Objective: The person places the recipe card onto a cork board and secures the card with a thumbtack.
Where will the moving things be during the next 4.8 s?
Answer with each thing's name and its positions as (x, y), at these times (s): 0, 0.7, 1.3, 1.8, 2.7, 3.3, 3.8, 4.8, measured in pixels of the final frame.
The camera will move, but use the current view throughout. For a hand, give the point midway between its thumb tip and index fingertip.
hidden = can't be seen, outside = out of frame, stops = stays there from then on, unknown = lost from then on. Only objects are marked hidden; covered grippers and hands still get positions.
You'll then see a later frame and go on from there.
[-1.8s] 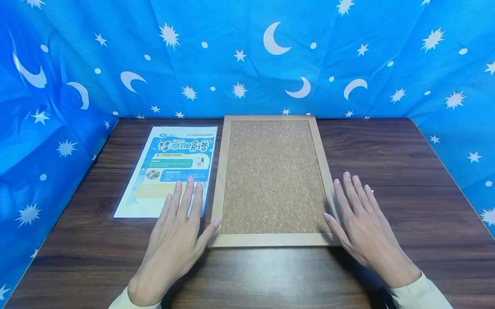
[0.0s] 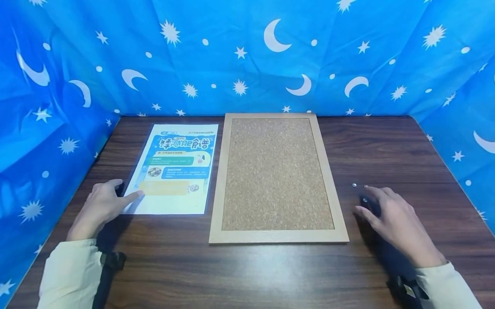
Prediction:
laminated recipe card: (172, 167) (172, 166) (171, 166) (169, 167) (160, 161) (197, 151) (239, 159) (274, 168)
silver thumbtack: hidden (365, 199) (365, 199) (365, 199) (363, 198) (361, 188) (350, 187) (321, 169)
left hand: (120, 186) (124, 190) (119, 190) (117, 187) (110, 186) (139, 178) (182, 177) (223, 184)
right hand: (348, 196) (351, 200) (351, 198) (351, 199) (351, 197) (350, 189) (338, 186) (312, 173)

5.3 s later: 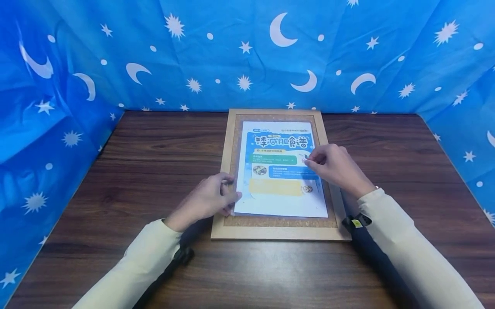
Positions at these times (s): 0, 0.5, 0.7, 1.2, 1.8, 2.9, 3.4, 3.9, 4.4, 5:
silver thumbtack: (305, 160) (281, 153) (272, 150) (259, 142) (250, 133) stops
left hand: (228, 186) (233, 187) (238, 193) unknown
right hand: (295, 163) (270, 154) (261, 150) (248, 140) (240, 130) (238, 129) (238, 129) (240, 130) stops

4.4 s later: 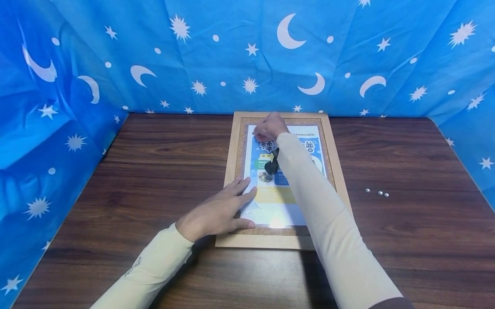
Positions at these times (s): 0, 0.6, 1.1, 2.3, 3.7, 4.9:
silver thumbtack: (367, 190) (367, 190) hidden (367, 188) (364, 176) (345, 160)
right hand: (245, 133) (248, 134) (270, 138) (353, 187) (351, 174) (334, 161)

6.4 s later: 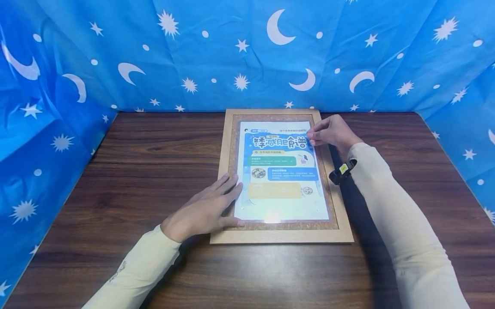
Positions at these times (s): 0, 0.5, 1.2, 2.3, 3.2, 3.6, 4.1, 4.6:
right hand: (297, 135) (294, 127) (292, 127) (293, 127) (294, 127) (293, 127) (296, 130) (310, 146)

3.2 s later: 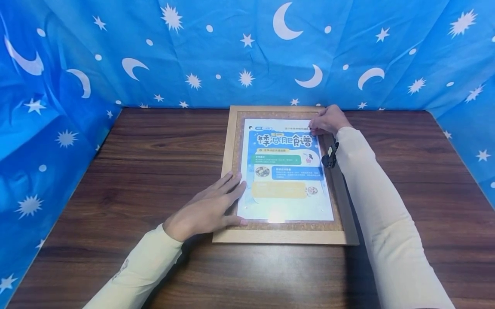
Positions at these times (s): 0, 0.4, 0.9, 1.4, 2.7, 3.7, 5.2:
silver thumbtack: hidden hidden hidden hidden (375, 181) (327, 178) (257, 201)
right hand: (299, 125) (299, 125) (301, 128) (315, 145) (361, 180) (315, 180) (248, 200)

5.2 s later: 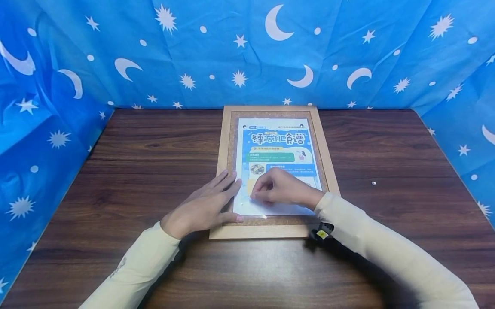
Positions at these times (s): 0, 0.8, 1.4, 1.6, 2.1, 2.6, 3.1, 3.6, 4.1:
silver thumbtack: (252, 197) (243, 203) stops
right hand: (243, 197) (234, 201) (235, 201) (235, 202) (235, 202) (235, 201) (233, 202) (239, 199) (288, 176)

